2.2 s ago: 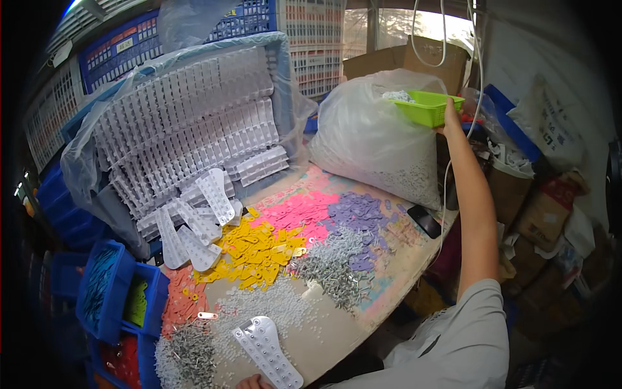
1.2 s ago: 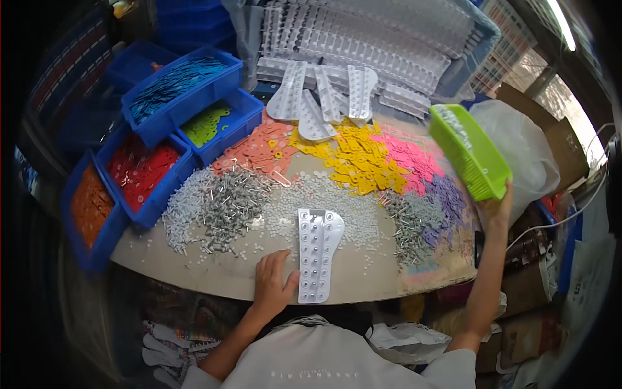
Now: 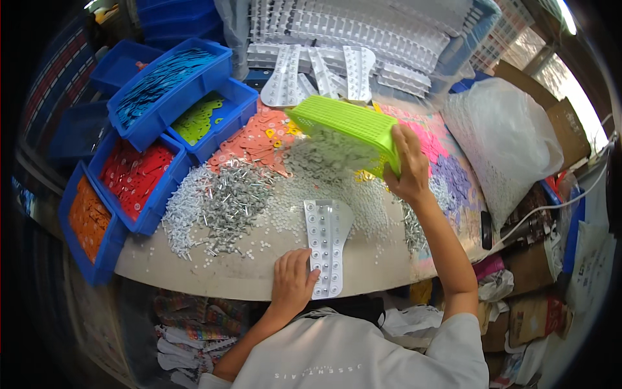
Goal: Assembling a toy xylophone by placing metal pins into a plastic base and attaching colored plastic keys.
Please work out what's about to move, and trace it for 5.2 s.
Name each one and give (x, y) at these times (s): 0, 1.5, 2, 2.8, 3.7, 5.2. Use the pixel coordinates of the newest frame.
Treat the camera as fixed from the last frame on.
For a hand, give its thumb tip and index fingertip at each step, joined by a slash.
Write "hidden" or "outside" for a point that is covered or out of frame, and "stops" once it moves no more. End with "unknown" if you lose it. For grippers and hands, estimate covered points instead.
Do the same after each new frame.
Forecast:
green plastic basket: (345, 131) (455, 326) hidden hidden hidden hidden
left hand: (317, 272)/(308, 252) (295, 265)/(285, 245) (314, 277)/(302, 254) (288, 215)/(286, 206) (290, 192)/(290, 186) (307, 211)/(306, 208)
right hand: (390, 163)/(395, 124) (480, 317)/(476, 320) (479, 279)/(476, 286) (355, 195)/(357, 189) (352, 198)/(358, 194) (339, 212)/(339, 207)

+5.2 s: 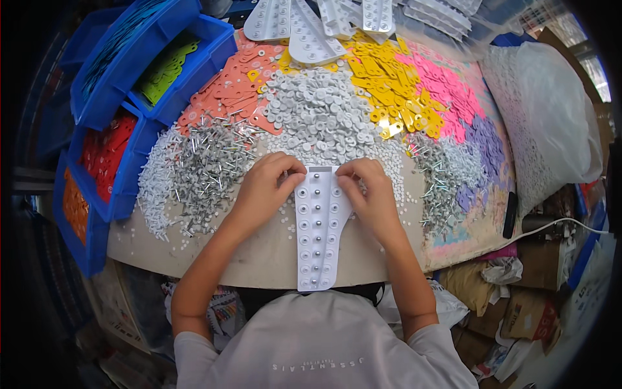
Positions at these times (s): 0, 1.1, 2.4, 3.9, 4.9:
left hand: (300, 178)/(300, 173) (307, 148)/(306, 142) (304, 194)/(305, 189) (296, 144)/(295, 141) (305, 210)/(306, 205)
right hand: (343, 181)/(343, 175) (377, 163)/(378, 158) (343, 193)/(344, 189) (360, 162)/(364, 159) (340, 209)/(342, 204)

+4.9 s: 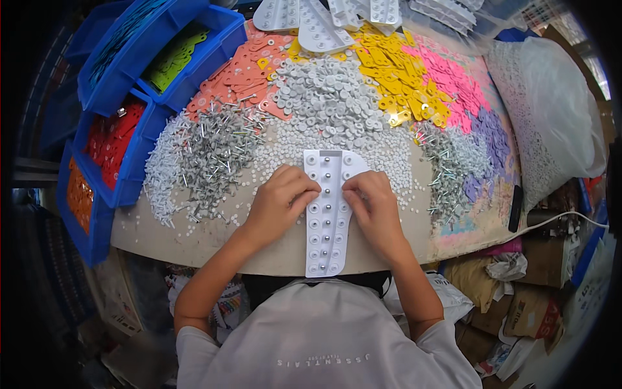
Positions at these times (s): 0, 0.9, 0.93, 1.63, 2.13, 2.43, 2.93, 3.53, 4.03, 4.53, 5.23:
left hand: (313, 196)/(314, 190) (302, 158)/(299, 150) (299, 141)/(296, 134) (292, 141)/(291, 131) (312, 217)/(314, 210) (314, 209)/(313, 205) (295, 135)/(294, 129) (289, 144)/(284, 142) (313, 226)/(313, 222) (314, 229)/(313, 223) (295, 133)/(291, 127)
right hand: (348, 194)/(350, 190) (350, 194)/(348, 190) (351, 194)/(348, 190) (374, 145)/(375, 140) (356, 206)/(355, 201) (346, 210)/(345, 206) (347, 208)/(351, 204) (380, 143)/(382, 137) (346, 229)/(346, 224) (343, 226)/(344, 220) (389, 163)/(387, 155)

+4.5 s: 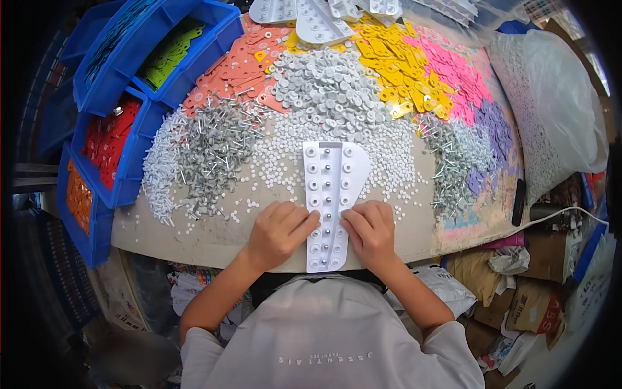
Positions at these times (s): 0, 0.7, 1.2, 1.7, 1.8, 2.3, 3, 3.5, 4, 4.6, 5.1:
left hand: (316, 224)/(314, 218) (295, 126)/(291, 121) (293, 203)/(295, 196) (317, 239)/(318, 234) (317, 236)/(317, 231) (307, 196)/(303, 190) (310, 119)/(316, 112) (290, 124)/(290, 119) (313, 252)/(316, 245) (316, 250)/(310, 245) (310, 122)/(310, 115)
right hand: (345, 220)/(346, 215) (391, 156)/(389, 148) (376, 174)/(379, 168) (343, 235)/(344, 230) (340, 235)/(343, 229) (352, 222)/(354, 216) (361, 137)/(365, 133) (383, 135)/(386, 132) (347, 248)/(344, 245) (347, 250)/(341, 240) (369, 219)/(367, 212)

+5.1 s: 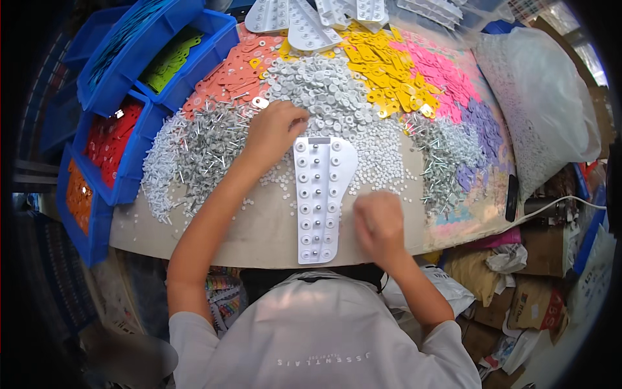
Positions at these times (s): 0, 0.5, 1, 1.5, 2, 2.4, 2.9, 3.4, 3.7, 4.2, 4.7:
red xylophone key: hidden hidden hidden hidden hidden hidden hidden hidden hidden (130, 113) (343, 186)
orange xylophone key: hidden hidden hidden hidden hidden hidden hidden hidden (86, 195) (82, 199) (185, 196)
left hand: (302, 124)/(302, 118) (289, 166)/(289, 159) (303, 260)/(305, 254) (309, 257)/(308, 253) (308, 259)/(305, 252) (310, 261)/(305, 253) (84, 201)/(76, 199) (108, 207)/(109, 207) (87, 196)/(92, 195) (81, 196)/(82, 194) (197, 193)/(197, 190)
right hand: (360, 214)/(358, 207) (356, 140)/(356, 136) (354, 138)/(356, 134) (365, 173)/(369, 166) (332, 257)/(333, 253) (338, 258)/(332, 249) (299, 217)/(295, 210) (126, 160)/(123, 151) (127, 152)/(125, 144) (118, 95)/(120, 103) (342, 180)/(346, 159)

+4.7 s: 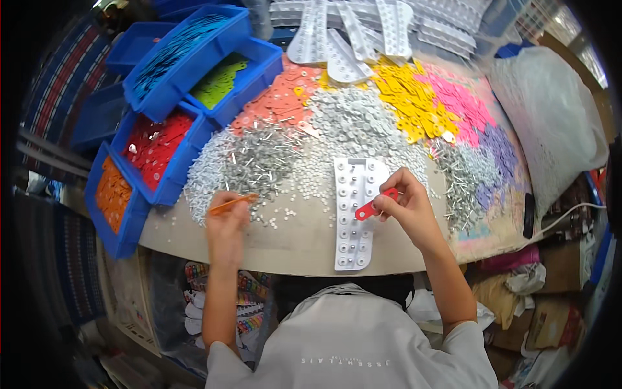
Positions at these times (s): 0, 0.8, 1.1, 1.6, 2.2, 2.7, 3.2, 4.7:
red xylophone key: (375, 205) (352, 186) (353, 185) (361, 187) stops
orange xylophone key: (233, 203) (341, 159) (359, 170) stops
left hand: (243, 203)/(243, 201) (332, 161)/(328, 160) (353, 174)/(349, 164) (225, 68)/(219, 58) (172, 84)/(174, 84) (172, 85)/(160, 85) (179, 81)/(173, 78) (144, 74)/(144, 72)
right hand: (376, 196)/(379, 179) (356, 184)/(364, 172) (355, 182)/(379, 148) (411, 260)/(410, 250) (494, 271)/(426, 310) (229, 87)/(233, 76) (225, 107)/(218, 88) (420, 184)/(423, 183)

